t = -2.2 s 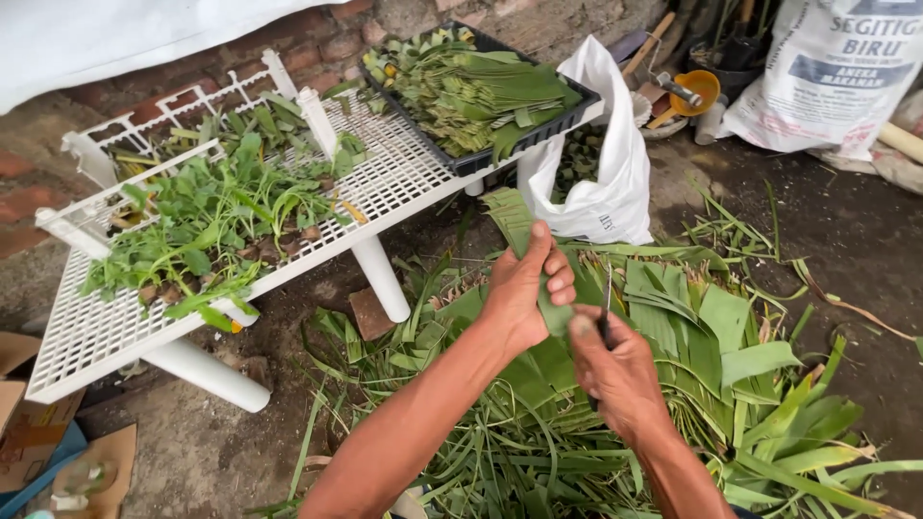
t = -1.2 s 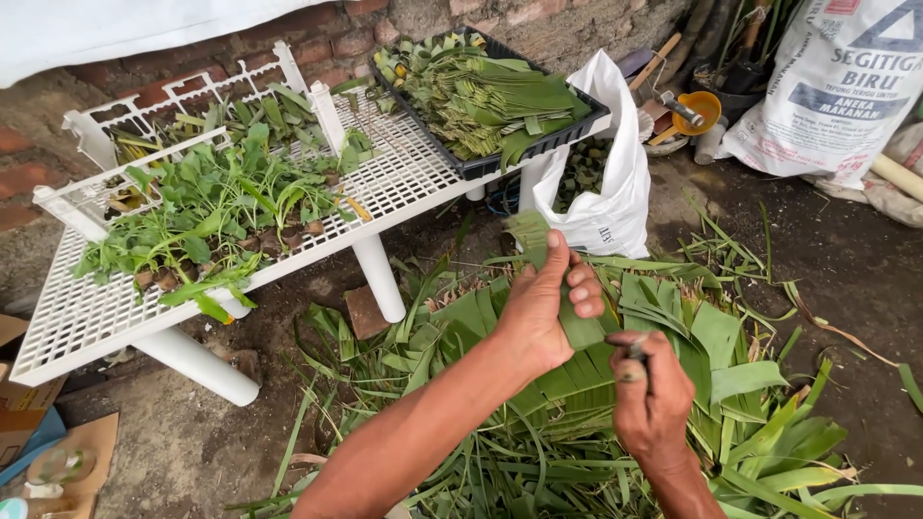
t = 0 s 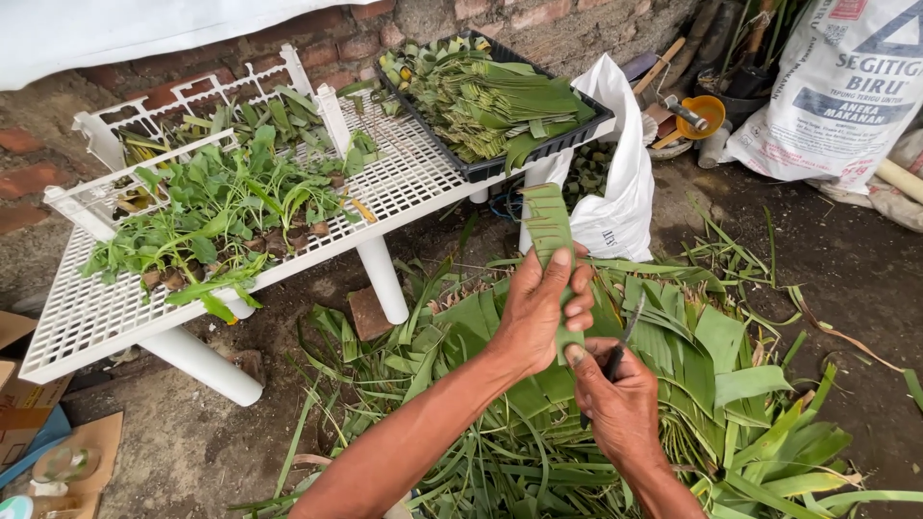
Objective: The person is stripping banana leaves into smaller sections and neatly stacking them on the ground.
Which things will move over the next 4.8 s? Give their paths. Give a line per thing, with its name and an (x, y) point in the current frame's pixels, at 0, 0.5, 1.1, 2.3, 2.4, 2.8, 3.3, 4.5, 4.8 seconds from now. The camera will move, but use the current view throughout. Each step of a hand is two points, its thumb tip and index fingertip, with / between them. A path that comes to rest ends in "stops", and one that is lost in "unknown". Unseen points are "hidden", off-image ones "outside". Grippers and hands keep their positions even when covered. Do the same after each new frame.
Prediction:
black-handled knife: (622, 343) (645, 363) (632, 363) (599, 341) (606, 350) (752, 368) (586, 381) (505, 356) (494, 360)
stacked bundle of cut banana leaf pieces: (555, 259) (595, 302) (604, 322) (583, 343) (588, 352) (545, 317) (497, 279) (530, 104) (530, 104)
left hand: (568, 257)/(580, 251) (588, 320)/(600, 331) (594, 342)/(590, 318) (586, 339)/(583, 368) (585, 346)/(588, 379) (505, 508)/(502, 448) (497, 289)/(508, 297) (505, 69)/(510, 64) (489, 132)/(468, 105)
right hand: (573, 357)/(575, 354) (653, 359)/(624, 307) (642, 355)/(626, 316) (604, 367)/(604, 304) (624, 384)/(619, 307) (753, 393)/(768, 334) (597, 404)/(590, 374) (535, 400)/(523, 374) (540, 400)/(501, 363)

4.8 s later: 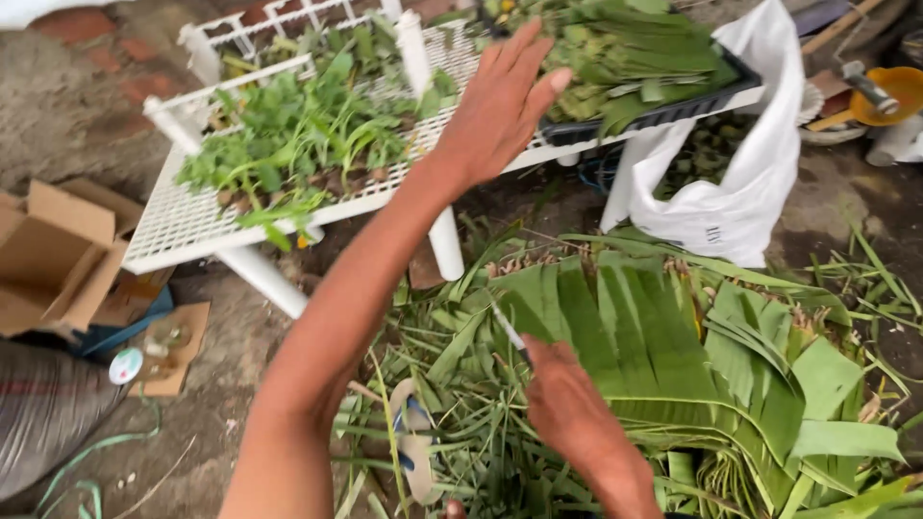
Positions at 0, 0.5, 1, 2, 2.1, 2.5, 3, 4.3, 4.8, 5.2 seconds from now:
black-handled knife: (515, 337) (554, 347) (482, 112) (487, 134) stops
large split banana leaf: (649, 346) (649, 346) (649, 346) (643, 325) (645, 321) (643, 320) (620, 330) (748, 317) (715, 359) (690, 358)
left hand: (558, 80)/(547, 40) (412, 267)/(428, 275) (389, 262)/(408, 270) (403, 333)/(413, 336) (415, 343)/(425, 342) (486, 350)/(489, 324) (558, 292)/(590, 280) (606, 343)/(624, 283) (515, 272)/(543, 259) (428, 253)/(450, 227)
right hand: (552, 392)/(522, 341) (571, 373)/(578, 340) (495, 151)/(478, 110) (656, 372)/(664, 379) (660, 364)/(668, 368) (629, 352)/(630, 346) (662, 367)/(682, 328) unknown

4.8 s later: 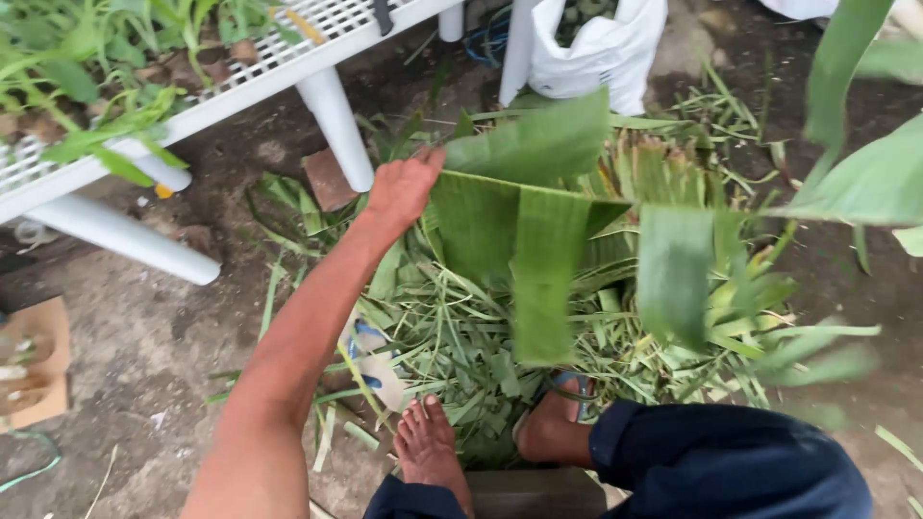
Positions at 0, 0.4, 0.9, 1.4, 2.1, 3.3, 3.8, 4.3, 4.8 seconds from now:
large split banana leaf: (606, 216) (586, 220) (537, 212) (497, 192) (469, 237) (464, 227) (431, 250) stops
bunch of narrow torn banana leaf strips: hidden hidden hidden hidden hidden hidden (584, 249) (579, 266) (581, 268)
left hand: (417, 179)/(441, 159) (315, 181)/(330, 146) (317, 222)/(329, 198) (267, 257)/(252, 216) (298, 320)/(281, 318) (507, 268)/(517, 282) (512, 317)/(502, 307) (507, 327)/(492, 317) (511, 317)/(517, 315)
right hand: (604, 438)/(595, 438) (416, 453)/(408, 454) (406, 419)/(389, 420) (612, 264)/(606, 264) (618, 268)/(607, 274) (556, 275)/(553, 280) (577, 294)/(579, 301) (557, 298)/(563, 302) (546, 303)/(550, 304)

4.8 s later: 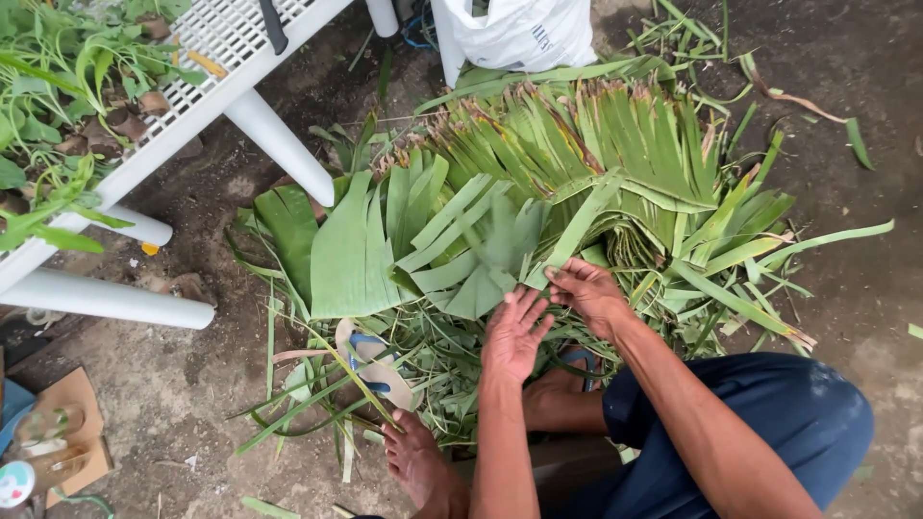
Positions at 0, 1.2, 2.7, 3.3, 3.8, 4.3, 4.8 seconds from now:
bunch of narrow torn banana leaf strips: (577, 231) (567, 233) (575, 243) (571, 265) (637, 245) (626, 241) (733, 232)
left hand: (511, 294)/(520, 290) (530, 281)/(529, 293) (520, 297)/(514, 299) (521, 293)/(509, 288) (532, 288)/(524, 284) (529, 290)/(528, 289) (524, 292)/(504, 282)
right hand: (546, 274)/(550, 274) (554, 272)/(556, 272) (564, 278)/(569, 277) (551, 301)/(575, 269) (625, 251)/(620, 245) (620, 268)/(619, 262) (766, 221)/(751, 208)

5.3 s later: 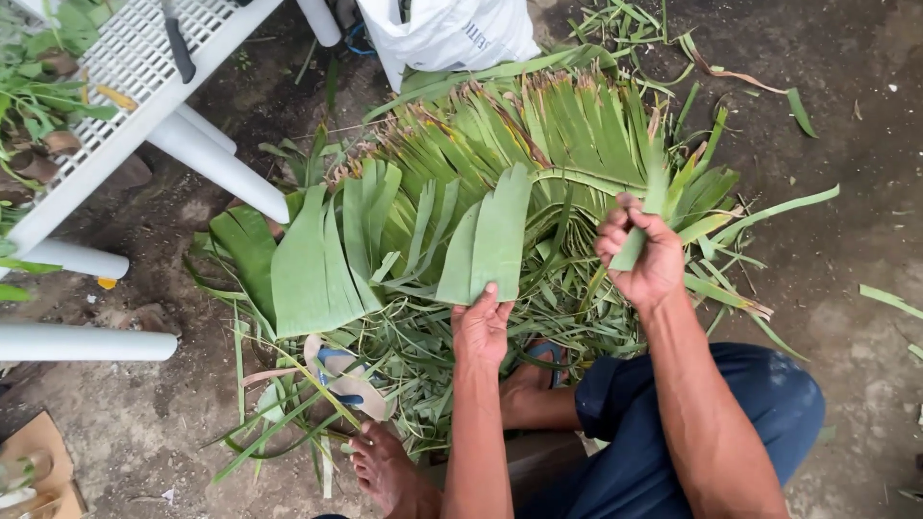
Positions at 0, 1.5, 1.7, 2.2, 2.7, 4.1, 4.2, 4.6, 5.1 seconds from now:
large split banana leaf: (382, 252) (375, 253) (375, 252) (370, 253) (367, 253) (372, 253) (375, 251) (366, 253) (359, 254)
bunch of narrow torn banana leaf strips: (645, 213) (547, 221) (542, 219) (556, 228) (538, 236) (543, 224) (555, 215) (730, 233) (583, 229)
left hand: (492, 285)/(473, 278) (489, 285)/(471, 277) (489, 286)/(471, 277) (491, 286)/(473, 276) (497, 285)/(478, 274) (505, 287)/(491, 271) (507, 291)/(494, 276) (482, 289)/(476, 281) (499, 277)/(493, 279)
right hand: (636, 212)/(639, 202) (532, 269)/(532, 261) (534, 269)/(531, 262) (542, 255)/(530, 261) (518, 276)/(522, 278) (528, 266)/(533, 269) (540, 251)/(545, 258) (661, 201)/(657, 211) (547, 242)/(556, 245)

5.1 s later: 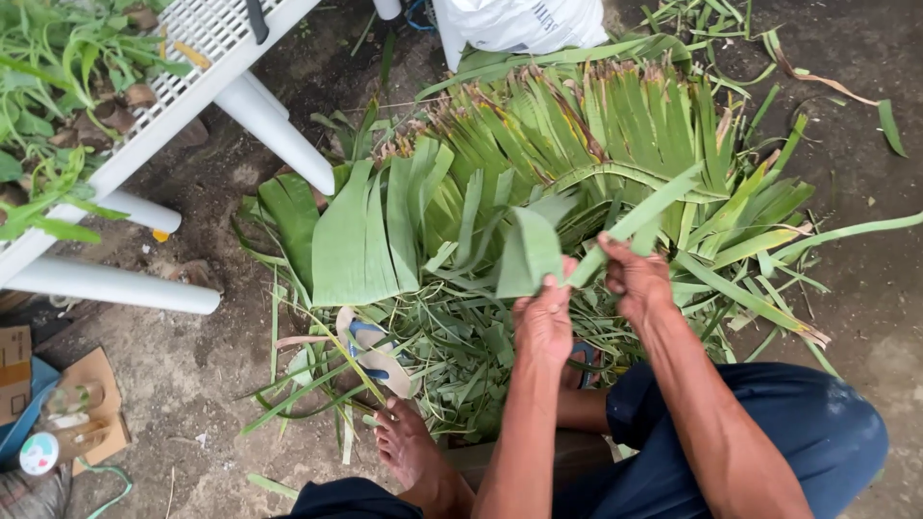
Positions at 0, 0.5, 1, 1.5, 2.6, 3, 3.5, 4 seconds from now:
large split banana leaf: (411, 234) (413, 234) (416, 233) (413, 235) (404, 241) (400, 233) (388, 256) (417, 251)
bunch of narrow torn banana leaf strips: (643, 231) (653, 232) (609, 221) (605, 218) (714, 240) (625, 215) (644, 228) (596, 214)
left hand: (550, 272)/(543, 273) (553, 283)/(550, 292) (550, 282)/(545, 291) (555, 275)/(551, 282) (520, 283)/(535, 275) (515, 281)/(534, 270) (499, 271)/(513, 280) (522, 274)/(535, 290)
right hand: (602, 241)/(611, 245) (636, 234)/(634, 231) (573, 264)/(582, 267) (573, 264)/(581, 271) (650, 235)/(645, 248) (566, 262)/(580, 270) (629, 234)/(624, 236) (567, 248)/(573, 254)

